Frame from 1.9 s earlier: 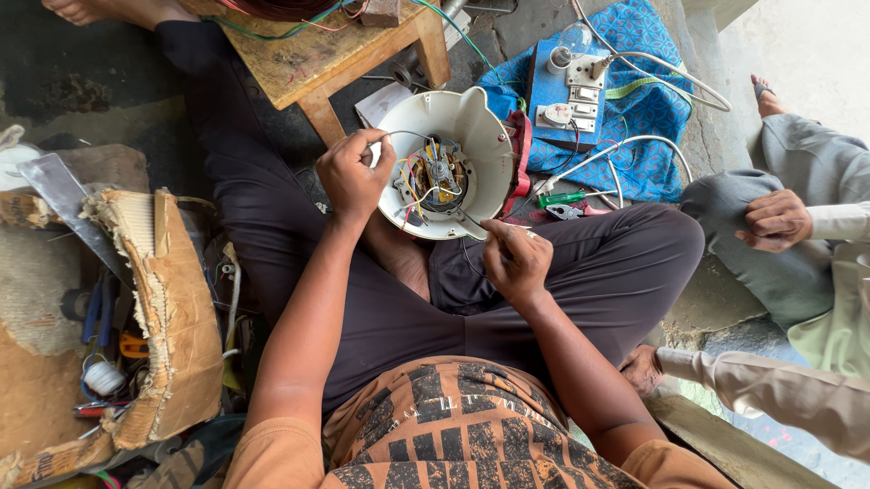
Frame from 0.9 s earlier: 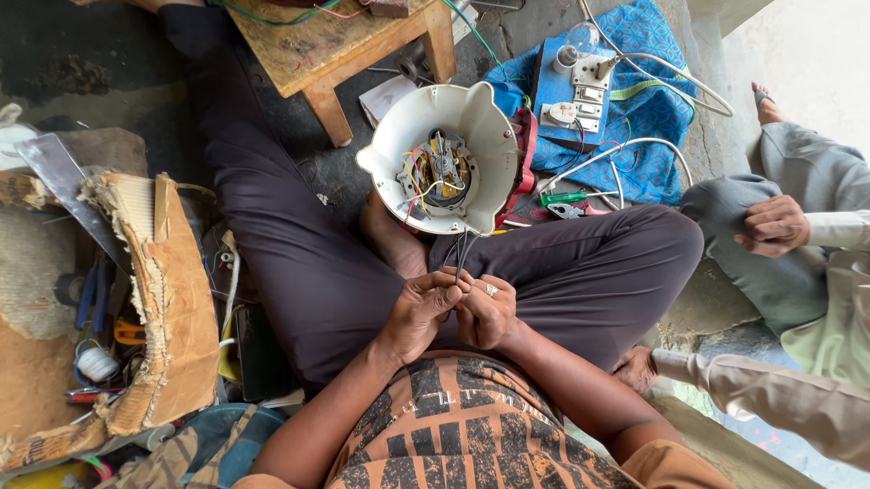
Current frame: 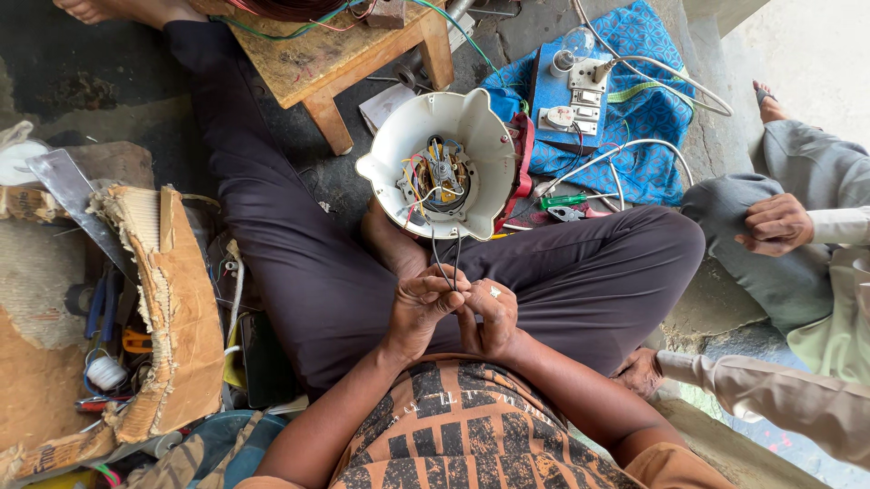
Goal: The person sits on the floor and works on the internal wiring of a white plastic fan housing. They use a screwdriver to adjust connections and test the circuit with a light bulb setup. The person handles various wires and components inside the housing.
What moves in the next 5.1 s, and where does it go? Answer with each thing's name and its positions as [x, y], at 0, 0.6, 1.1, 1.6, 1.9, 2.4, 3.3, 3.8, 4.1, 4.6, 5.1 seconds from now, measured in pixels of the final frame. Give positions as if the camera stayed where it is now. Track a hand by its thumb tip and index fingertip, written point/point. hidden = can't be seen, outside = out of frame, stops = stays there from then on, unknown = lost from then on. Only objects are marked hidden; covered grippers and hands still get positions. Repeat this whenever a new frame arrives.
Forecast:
white plastic motor housing: [439, 164] [439, 164] [449, 167] [447, 186] [446, 182] [453, 176] stops
black test lead wire: [438, 258] [508, 238] [520, 212] [513, 204] [514, 207] [467, 248] [398, 218] [398, 196] stops
black test lead wire: [458, 255] [511, 238] [526, 209] [519, 202] [521, 204] [472, 245] [531, 213] [558, 198] [549, 200] stops
left hand: [458, 301]/[459, 289] [348, 217]/[357, 213] [394, 204]/[375, 185] [423, 254]/[378, 219] [446, 254]/[430, 238] [456, 281]/[474, 284] [400, 241]/[402, 241] [374, 219]/[377, 223] [375, 220]/[379, 224] [378, 218]/[381, 224] [382, 218]/[385, 226]
right hand: [455, 297]/[465, 295] [518, 269]/[526, 265] [532, 252]/[536, 252] [525, 250]/[531, 247] [527, 252]/[533, 249] [491, 283]/[492, 284] [563, 240]/[567, 227] [597, 200]/[589, 198] [589, 198]/[580, 196] stops

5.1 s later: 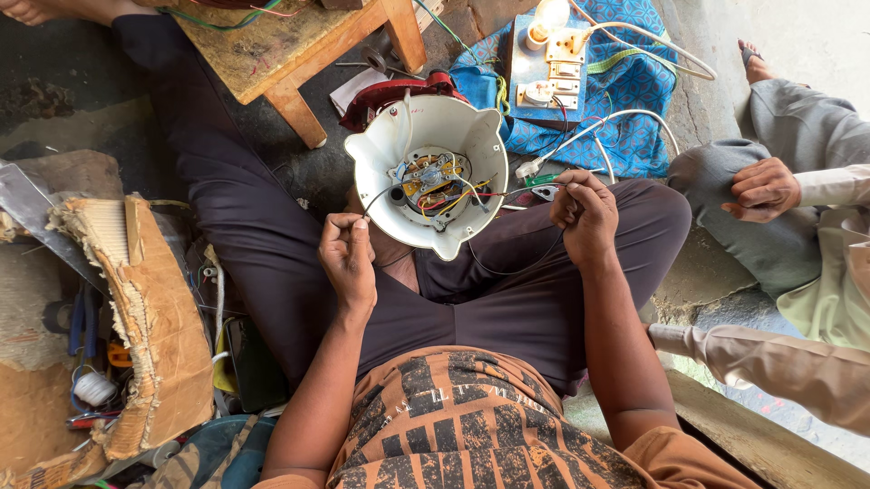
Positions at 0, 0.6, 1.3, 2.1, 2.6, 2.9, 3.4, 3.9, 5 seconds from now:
black test lead wire: [530, 187] [537, 168] [525, 173] [532, 175] [528, 174] [528, 175] [468, 249] [462, 223] [452, 214]
right hand: [572, 184]/[562, 183] [572, 178]/[563, 174] [564, 180]/[555, 176] [573, 182]/[562, 179] [569, 182]/[558, 179] [568, 185]/[559, 179] [500, 258]/[488, 243] [471, 249]/[476, 246] [458, 217]/[462, 215]

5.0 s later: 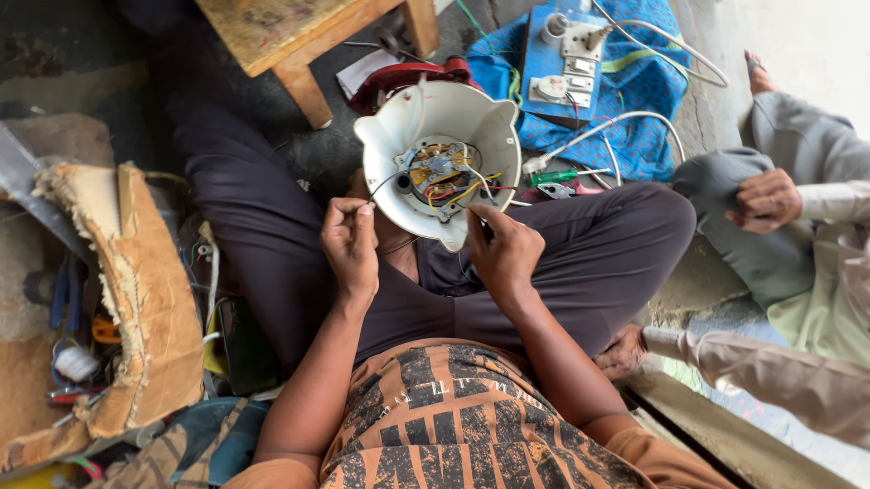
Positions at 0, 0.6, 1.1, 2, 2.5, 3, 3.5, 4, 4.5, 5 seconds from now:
right hand: [468, 211]/[472, 209] [487, 237]/[488, 234] [477, 220]/[476, 209] stops

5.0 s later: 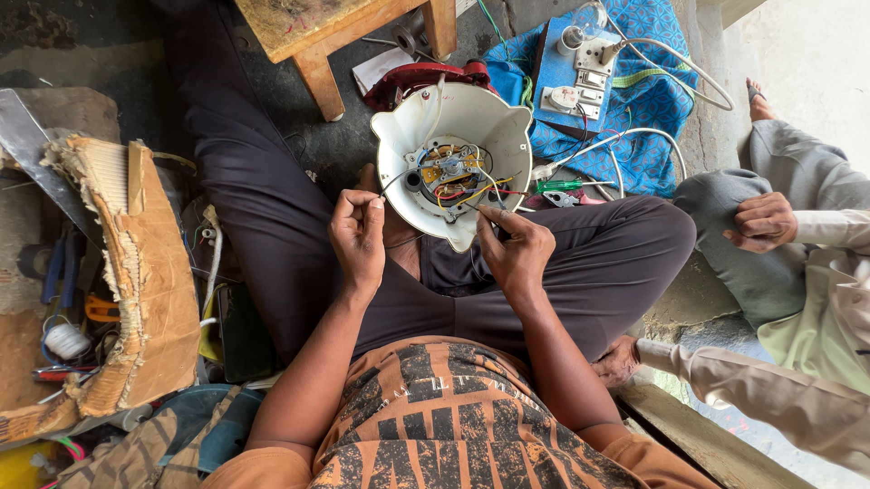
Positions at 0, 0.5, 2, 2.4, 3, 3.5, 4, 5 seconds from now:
black test lead wire: [394, 179] [395, 179] [394, 180] [397, 181] [395, 182] [395, 181] [413, 239] [448, 235]
black test lead wire: [472, 206] [472, 206] [470, 206] [470, 207] [470, 209] [470, 209] [536, 206] [571, 186]
left hand: [377, 199]/[380, 206] [378, 199]/[381, 206] [377, 201]/[379, 209] [377, 202]/[379, 208] [378, 201]/[380, 207] [376, 204]/[376, 209] [425, 250]/[418, 253] [460, 229]/[455, 230]
right hand: [481, 214]/[484, 205] [481, 215]/[484, 205] [480, 216]/[483, 207] [480, 217]/[483, 208] [480, 217]/[482, 209] [481, 220]/[483, 210] [555, 229]/[552, 220] [614, 207]/[609, 202]

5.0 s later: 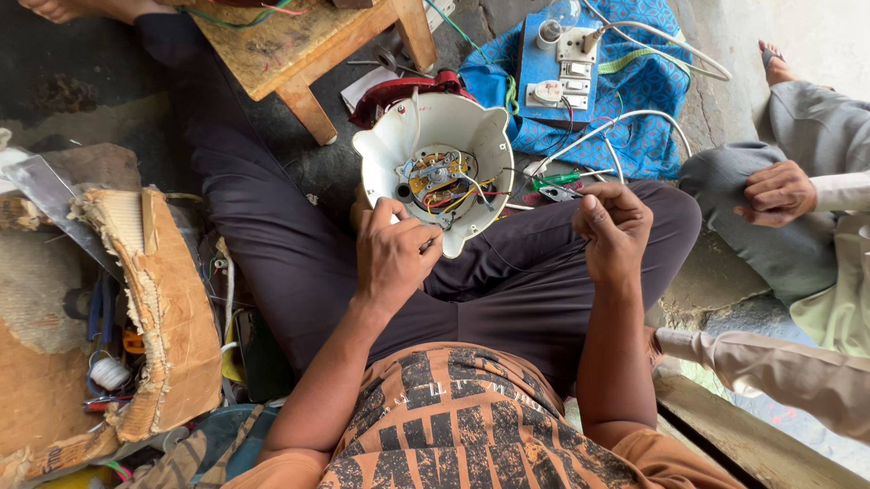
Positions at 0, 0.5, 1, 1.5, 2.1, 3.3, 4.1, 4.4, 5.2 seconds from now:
black test lead wire: [544, 182] [543, 185] [552, 181] [543, 194] [547, 206] [550, 189] [548, 193] stops
left hand: [438, 238]/[433, 239] [449, 231]/[447, 229] [443, 228]/[444, 222] [442, 228]/[443, 223] [441, 223]/[442, 222] [441, 224]/[438, 224] [442, 222]/[440, 222] stops
right hand: [589, 198]/[584, 194] [593, 201]/[588, 198] [610, 201]/[602, 196] [602, 206]/[592, 204] [602, 208]/[597, 209] [602, 197]/[597, 198] stops

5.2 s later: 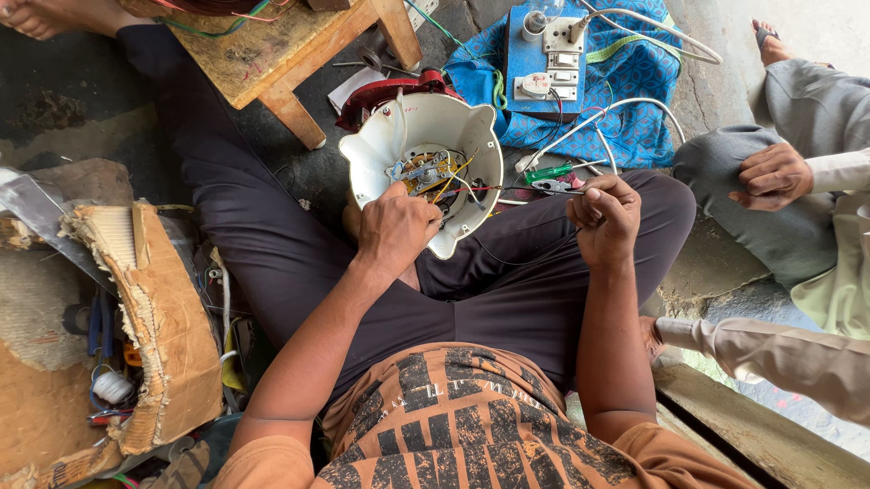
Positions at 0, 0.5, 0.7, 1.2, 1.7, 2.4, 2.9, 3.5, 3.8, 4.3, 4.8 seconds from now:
black test lead wire: hidden hidden hidden hidden [411, 215] [383, 235] [404, 249] [417, 245] [416, 241] [495, 175] [567, 115]
black test lead wire: [536, 189] [535, 189] [539, 181] [513, 157] [482, 194] [425, 261] [443, 267] [422, 236] [426, 236] [504, 173] [574, 116]
left hand: [436, 223]/[435, 220] [435, 223]/[434, 222] [434, 224]/[432, 223] [435, 223]/[432, 223] [400, 234]/[401, 230] [363, 269]/[368, 274] [400, 285]/[406, 284] [405, 279]/[415, 273] [407, 279]/[415, 272] [406, 268]/[406, 265] [360, 214]/[361, 213]
right hand: [595, 191]/[589, 194] [596, 189]/[590, 192] [600, 184]/[594, 186] [559, 171]/[551, 172] [583, 211]/[586, 206] [448, 289]/[448, 286] [425, 305]/[421, 296] [413, 300]/[414, 289] [415, 303]/[418, 295] [457, 270]/[452, 262] [607, 152]/[594, 148]

